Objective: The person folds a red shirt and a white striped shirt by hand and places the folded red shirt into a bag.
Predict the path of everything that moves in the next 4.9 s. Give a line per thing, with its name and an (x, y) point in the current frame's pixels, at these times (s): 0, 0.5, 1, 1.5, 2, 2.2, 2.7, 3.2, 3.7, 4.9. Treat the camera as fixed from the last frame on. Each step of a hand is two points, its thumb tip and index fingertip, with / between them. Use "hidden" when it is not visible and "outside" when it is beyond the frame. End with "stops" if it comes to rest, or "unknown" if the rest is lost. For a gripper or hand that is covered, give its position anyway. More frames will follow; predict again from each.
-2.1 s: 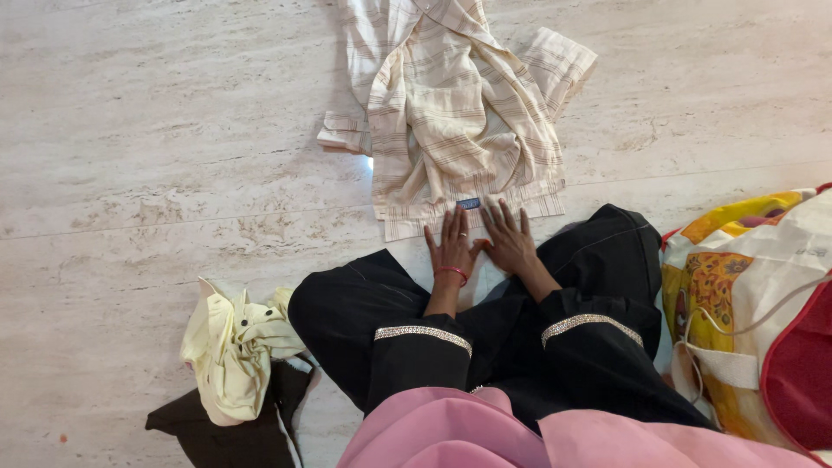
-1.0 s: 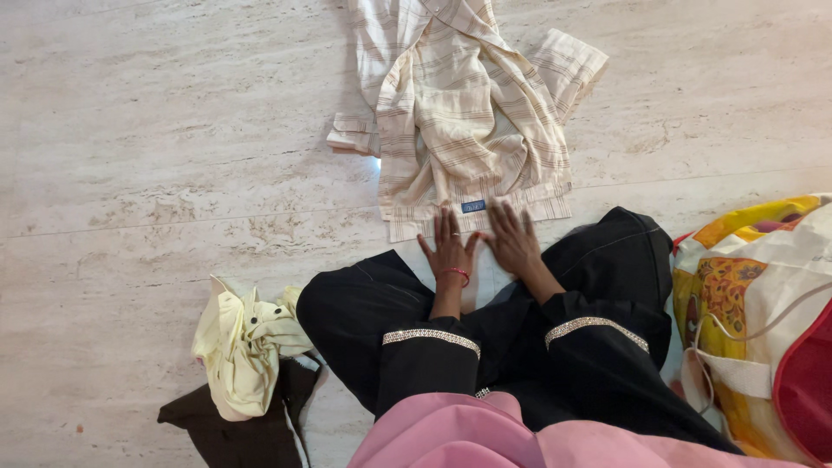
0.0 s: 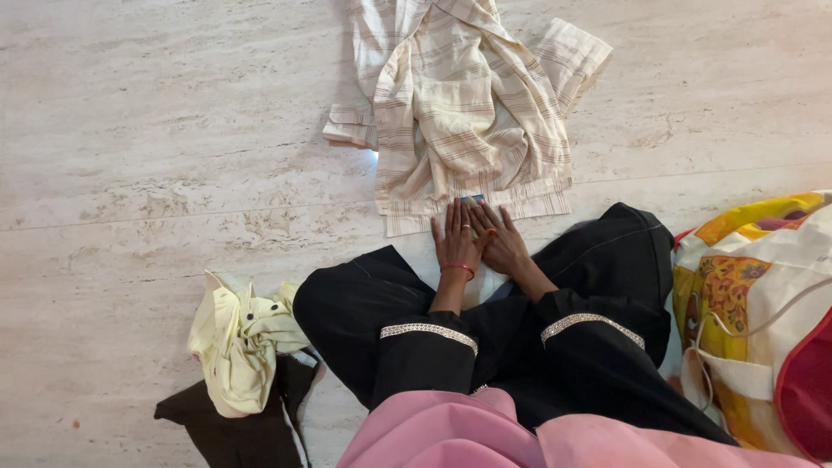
white striped shirt: (463, 108) (465, 117) (466, 122) (467, 122) (466, 119) (465, 119) (468, 118) (462, 120) (465, 123) (464, 128)
left hand: (486, 226)/(457, 200) (469, 220)/(434, 196) (437, 216)/(401, 208) (423, 213)/(387, 209) (415, 212)/(381, 208) (471, 221)/(435, 197) (428, 211)/(390, 206) (423, 214)/(386, 210) stops
right hand: (471, 241)/(470, 210) (485, 224)/(499, 193) (510, 211)/(535, 187) (521, 206)/(548, 185) (519, 206)/(544, 186) (481, 231)/(487, 201) (520, 205)/(549, 183) (525, 206)/(556, 187) (525, 208)/(555, 190) (514, 210)/(541, 188)

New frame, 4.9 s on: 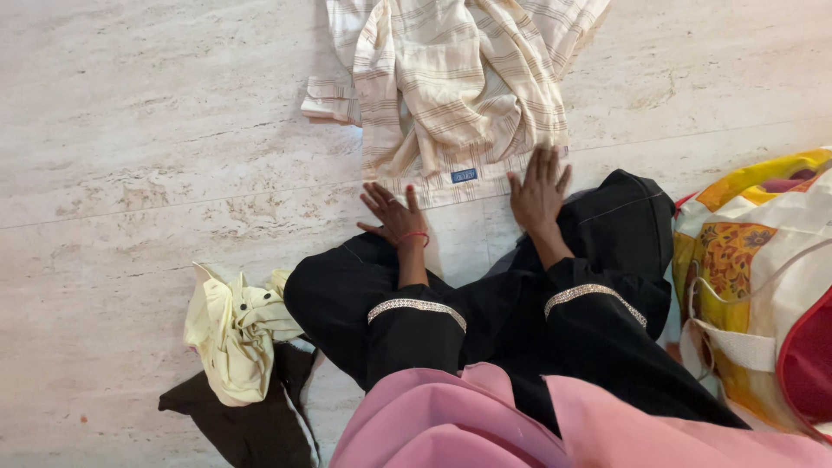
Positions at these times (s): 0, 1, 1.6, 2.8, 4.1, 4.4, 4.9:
left hand: (410, 184)/(372, 180) (406, 181)/(369, 178) (392, 180)/(355, 184) (411, 186)/(377, 182) (452, 196)/(417, 176) (439, 188)/(404, 176) (479, 205)/(445, 181)
right hand: (510, 172)/(539, 146) (513, 168)/(539, 144) (509, 170)/(537, 145) (513, 175)/(541, 154) (488, 191)/(505, 161) (489, 196)/(504, 168) (481, 205)/(492, 174)

